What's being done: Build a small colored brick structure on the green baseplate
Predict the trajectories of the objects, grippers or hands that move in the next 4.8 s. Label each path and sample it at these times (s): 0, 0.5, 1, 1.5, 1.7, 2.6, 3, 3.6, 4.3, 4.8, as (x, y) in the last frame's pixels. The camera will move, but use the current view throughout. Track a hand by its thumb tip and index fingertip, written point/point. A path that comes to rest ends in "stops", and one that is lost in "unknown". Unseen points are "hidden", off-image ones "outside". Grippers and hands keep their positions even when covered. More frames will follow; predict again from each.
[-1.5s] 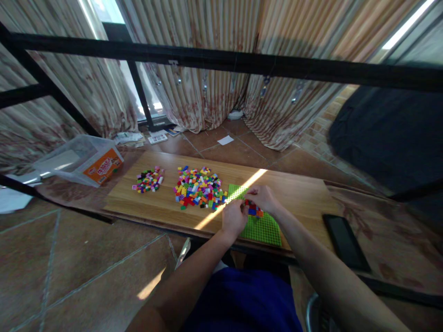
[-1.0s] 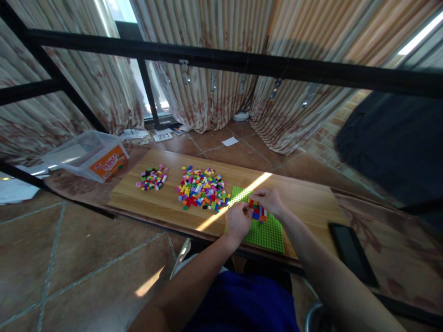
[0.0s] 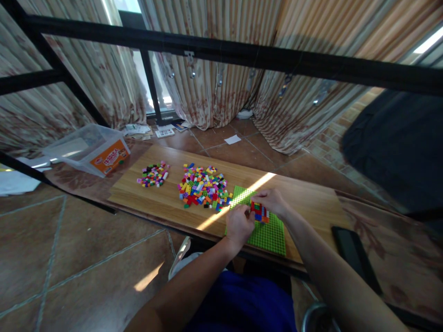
left hand: (253, 213)/(252, 214) (255, 211)/(253, 213) (253, 210)/(253, 208) (253, 210)/(248, 203) (253, 210)/(252, 207) (249, 212)/(253, 211) (247, 210)/(251, 207) (252, 205)/(255, 203) (251, 199)/(255, 200) (252, 197)/(254, 203)
right hand: (252, 198)/(253, 201) (253, 199)/(253, 202) (253, 199)/(253, 202) (252, 199)/(255, 203) (252, 200)/(254, 204) (251, 202)/(253, 206) (255, 207)/(254, 210) (257, 209)/(254, 207) (263, 202)/(257, 201) (261, 201)/(257, 202)

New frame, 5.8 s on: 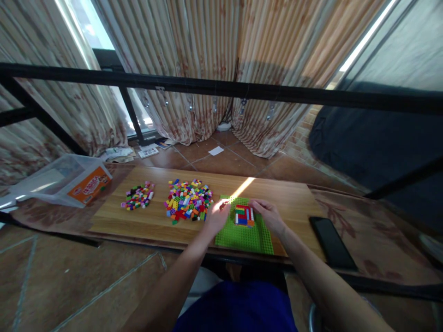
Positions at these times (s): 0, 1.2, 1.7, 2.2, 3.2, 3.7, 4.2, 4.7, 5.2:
long red brick: hidden hidden hidden hidden (225, 230) (242, 208) stops
left hand: (228, 206)/(231, 205) (197, 232)/(202, 226) (197, 243)/(202, 241) (199, 245)/(202, 242) (224, 232)/(227, 229) (232, 209)/(235, 206) (235, 207)/(238, 206) stops
right hand: (253, 204)/(250, 203) (204, 218)/(201, 214) (182, 220)/(180, 217) (184, 215)/(184, 214) (231, 232)/(227, 232) (250, 210)/(245, 209) (250, 210)/(248, 208) (249, 206)/(247, 207) (248, 206)/(246, 208)

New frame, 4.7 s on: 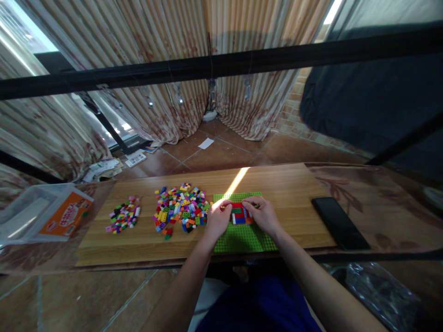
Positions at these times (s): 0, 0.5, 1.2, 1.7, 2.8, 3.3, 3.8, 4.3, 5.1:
long white brick: hidden hidden hidden hidden (177, 210) (173, 215) (178, 228) (213, 244) (259, 235)
long pale blue brick: hidden hidden hidden hidden hidden hidden (176, 231) (211, 248) (221, 244)
left hand: (229, 206)/(233, 205) (232, 204)/(235, 207) (229, 208)/(230, 204) (173, 232)/(174, 224) (171, 238)/(174, 230) (170, 238)/(174, 230) (176, 234)/(182, 231) (217, 251)/(222, 250) (224, 242)/(224, 238)
right hand: (244, 202)/(242, 203) (243, 203)/(242, 204) (247, 201)/(244, 202) (186, 213)/(184, 213) (180, 211)/(179, 209) (180, 213)/(179, 211) (184, 233)/(186, 229) (211, 247)/(210, 249) (258, 232)/(254, 226)

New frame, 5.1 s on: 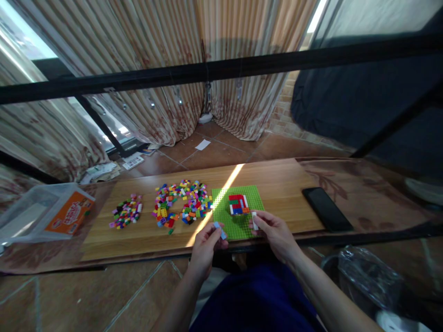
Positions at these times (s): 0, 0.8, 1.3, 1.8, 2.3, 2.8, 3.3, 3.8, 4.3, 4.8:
long white brick: (254, 220) (233, 201) (237, 201) stops
long pale blue brick: (220, 231) hidden hidden hidden hidden hidden hidden hidden (227, 210) (237, 225)
left hand: (223, 228)/(223, 226) (227, 205)/(224, 207) (231, 202)/(230, 204) (233, 201)/(230, 204) (232, 200)/(231, 203) (231, 200)/(229, 201) (231, 200)/(229, 200) (232, 199)/(229, 200) (231, 214)/(231, 202) (237, 222)/(236, 217)
right hand: (253, 217)/(250, 214) (237, 201)/(234, 206) (247, 198)/(245, 201) (243, 200)/(242, 202) (244, 196)/(244, 200) (241, 195)/(243, 196) (242, 196)/(241, 197) (242, 196)/(241, 196) (237, 209)/(230, 203) (242, 223)/(239, 222)

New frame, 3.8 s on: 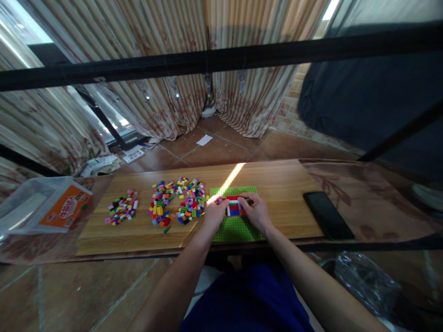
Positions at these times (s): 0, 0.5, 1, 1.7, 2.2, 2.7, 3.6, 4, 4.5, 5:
long pale blue brick: hidden (224, 213) (233, 228) (234, 203) (234, 203) (235, 207) stops
left hand: (230, 200)/(227, 201) (228, 218)/(229, 205) (233, 226)/(233, 220) (227, 206)/(229, 205) (229, 204)/(228, 204) (230, 200)/(229, 202) (228, 201)/(225, 199) (170, 226)/(168, 218) (160, 226)/(157, 219) (156, 230)/(156, 219)
right hand: (240, 198)/(239, 198) (234, 212)/(227, 205) (238, 227)/(235, 225) (238, 204)/(236, 207) (238, 203)/(239, 204) (243, 197)/(244, 193) (238, 201)/(238, 198) (237, 203)/(236, 199) (173, 221)/(170, 219) (170, 209)/(168, 207)

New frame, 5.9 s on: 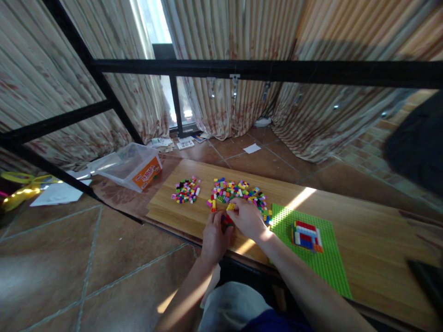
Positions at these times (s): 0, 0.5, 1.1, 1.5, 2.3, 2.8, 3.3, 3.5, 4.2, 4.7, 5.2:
yellow brick: (231, 207) (255, 232) (209, 216) hidden hidden hidden (271, 229) (277, 234) (267, 235) (271, 239) hidden
small light blue brick: hidden hidden hidden hidden (255, 209) (262, 216) (276, 231) (282, 237) (280, 237) (281, 251) hidden
small green brick: hidden hidden hidden hidden hidden hidden (262, 226) (266, 233) (264, 236) (262, 237) (264, 242)
left hand: (229, 227)/(226, 212) (256, 226)/(260, 230) (214, 206)/(214, 205) (216, 193)/(213, 191) (229, 205)/(230, 194) (239, 206)/(242, 195) (272, 232)/(270, 228) (279, 238)/(275, 235) (268, 236)/(263, 232) (270, 244)/(270, 234) (269, 247)/(272, 239)
right hand: (231, 210)/(230, 205) (258, 240)/(249, 230) (268, 195)/(261, 189) (254, 194)/(249, 191) (258, 213)/(254, 206) (258, 220)/(258, 214) (271, 238)/(271, 232) (280, 243)/(277, 242) (285, 238)/(278, 236) (281, 235)/(274, 245) (275, 236)/(270, 246)

